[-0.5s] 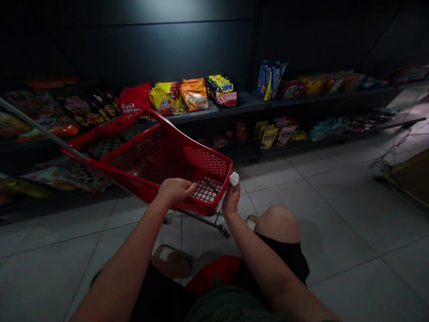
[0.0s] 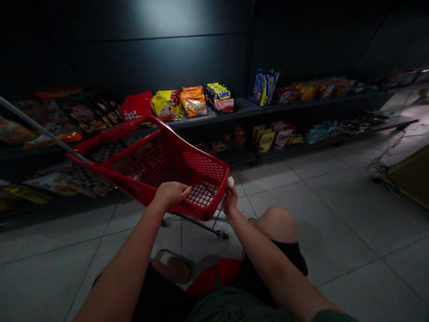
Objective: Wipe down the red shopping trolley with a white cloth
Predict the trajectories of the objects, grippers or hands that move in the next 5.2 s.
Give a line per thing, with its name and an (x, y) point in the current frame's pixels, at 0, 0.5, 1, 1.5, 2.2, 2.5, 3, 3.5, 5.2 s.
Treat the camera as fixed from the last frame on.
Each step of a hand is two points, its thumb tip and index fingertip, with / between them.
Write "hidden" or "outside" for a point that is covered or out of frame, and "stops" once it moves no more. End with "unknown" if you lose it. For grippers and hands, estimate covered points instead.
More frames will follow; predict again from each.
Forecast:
red shopping trolley: (166, 172) (165, 173) (162, 174) (159, 173) (159, 171) (160, 172) (161, 174) (158, 176) (166, 174)
white cloth: (222, 197) (212, 214) (201, 233) (202, 231) (204, 229) (209, 230) (229, 179) (228, 177) (229, 197)

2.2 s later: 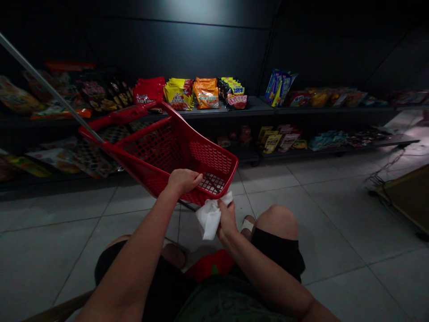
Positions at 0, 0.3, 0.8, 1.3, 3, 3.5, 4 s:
red shopping trolley: (173, 157) (174, 158) (175, 160) (172, 161) (180, 160) (186, 160) (181, 164)
white cloth: (210, 217) (215, 220) (239, 173) (238, 171) (236, 191) (228, 217) (232, 180)
left hand: (202, 175)/(197, 180) (202, 176)/(196, 181) (201, 178)/(194, 185) (198, 180)/(192, 187) (203, 183)/(195, 189) (201, 183)/(193, 190) (196, 188)/(187, 196)
right hand: (219, 200)/(225, 197) (218, 205)/(224, 199) (234, 179)/(234, 173) (234, 176)/(234, 171) (233, 193)/(234, 190) (232, 203)/(231, 199) (232, 185)/(230, 186)

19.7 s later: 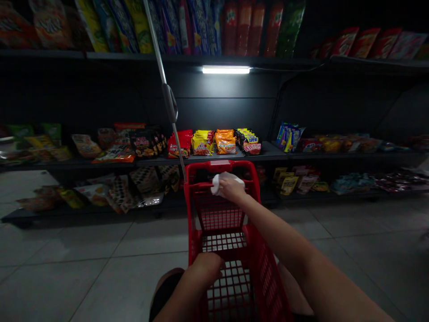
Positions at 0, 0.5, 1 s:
red shopping trolley: (228, 243) (229, 235) (230, 228)
white cloth: (221, 182) (206, 186) (209, 168)
left hand: (219, 280)/(226, 272) (231, 249)/(233, 249) (231, 219)/(235, 216)
right hand: (222, 188)/(219, 184) (208, 188)/(206, 188) (209, 172)/(206, 170)

